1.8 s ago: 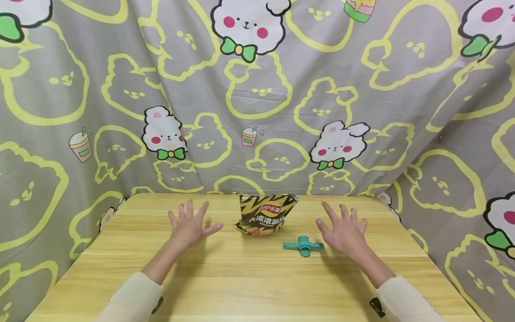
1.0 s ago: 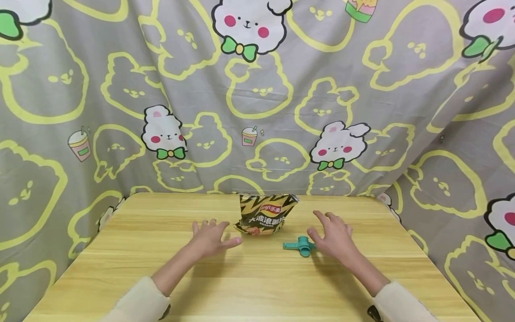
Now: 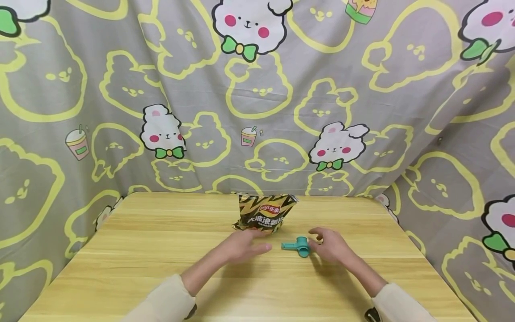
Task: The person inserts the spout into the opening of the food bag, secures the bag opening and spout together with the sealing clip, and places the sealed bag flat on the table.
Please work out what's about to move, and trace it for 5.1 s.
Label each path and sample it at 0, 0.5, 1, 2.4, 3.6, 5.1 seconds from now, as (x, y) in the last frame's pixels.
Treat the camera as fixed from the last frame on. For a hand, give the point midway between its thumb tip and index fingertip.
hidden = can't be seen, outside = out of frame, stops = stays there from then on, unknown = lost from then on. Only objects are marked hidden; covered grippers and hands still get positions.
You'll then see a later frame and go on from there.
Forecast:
teal capped pour spout: (303, 243) (303, 243) (301, 243) (285, 248) (283, 241) (279, 239)
teal hinged sealing clip: (302, 247) (302, 247) (300, 247) (285, 251) (282, 242) (280, 242)
left hand: (270, 241) (277, 245) (279, 240) (274, 252) (273, 239) (266, 237)
right hand: (310, 239) (312, 244) (312, 249) (297, 255) (294, 249) (280, 237)

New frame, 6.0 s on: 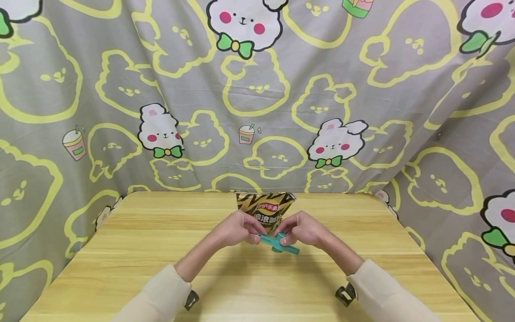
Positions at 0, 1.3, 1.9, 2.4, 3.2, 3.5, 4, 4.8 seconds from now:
left hand: (263, 241) (263, 245) (262, 245) (261, 247) (258, 254) (257, 256) (257, 256) (260, 244)

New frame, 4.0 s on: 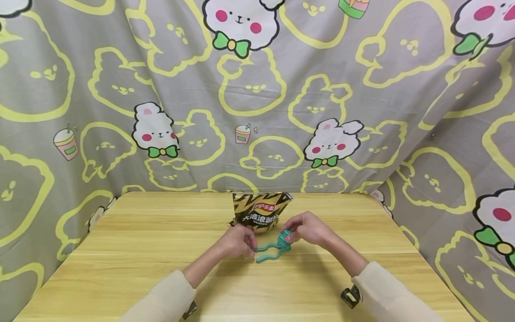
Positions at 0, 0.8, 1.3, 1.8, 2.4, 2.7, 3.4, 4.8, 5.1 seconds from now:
teal capped pour spout: (285, 238) (284, 237) (285, 236) (285, 235) (287, 235) (287, 235) (294, 216) (293, 194) (293, 194)
left hand: (254, 256) (257, 244) (263, 223) (276, 191) (277, 192) (274, 195) stops
right hand: (284, 238) (284, 237) (284, 235) (284, 235) (285, 234) (287, 234) (295, 215) (296, 193) (294, 194)

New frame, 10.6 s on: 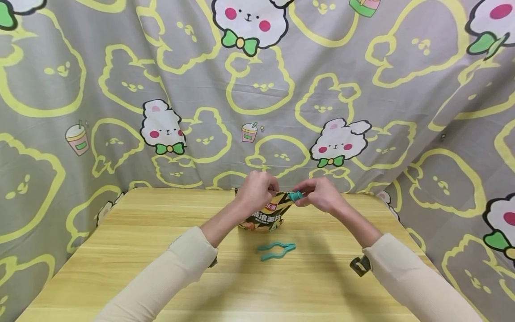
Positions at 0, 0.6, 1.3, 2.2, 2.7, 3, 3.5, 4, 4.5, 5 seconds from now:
teal hinged sealing clip: (278, 250) (278, 250) (278, 250) (278, 250) (277, 250) (277, 250) (277, 251) (277, 252) (278, 248) (287, 240)
right hand: (296, 198) (298, 198) (304, 211) (293, 238) (289, 248) (289, 251) (290, 255) (291, 255) (293, 254) (301, 247)

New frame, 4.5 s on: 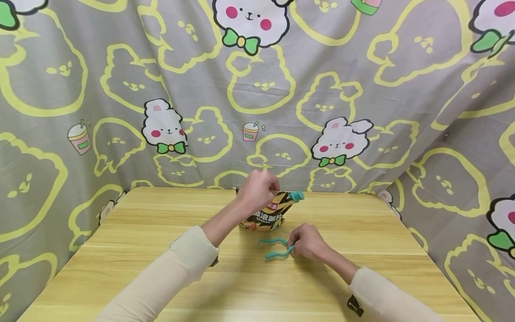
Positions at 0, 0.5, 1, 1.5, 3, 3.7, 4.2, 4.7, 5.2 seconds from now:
teal hinged sealing clip: (279, 248) (288, 240) (295, 228) (304, 219) (296, 202) (291, 196) stops
right hand: (294, 254) (302, 246) (309, 236) (319, 228) (309, 214) (302, 209) stops

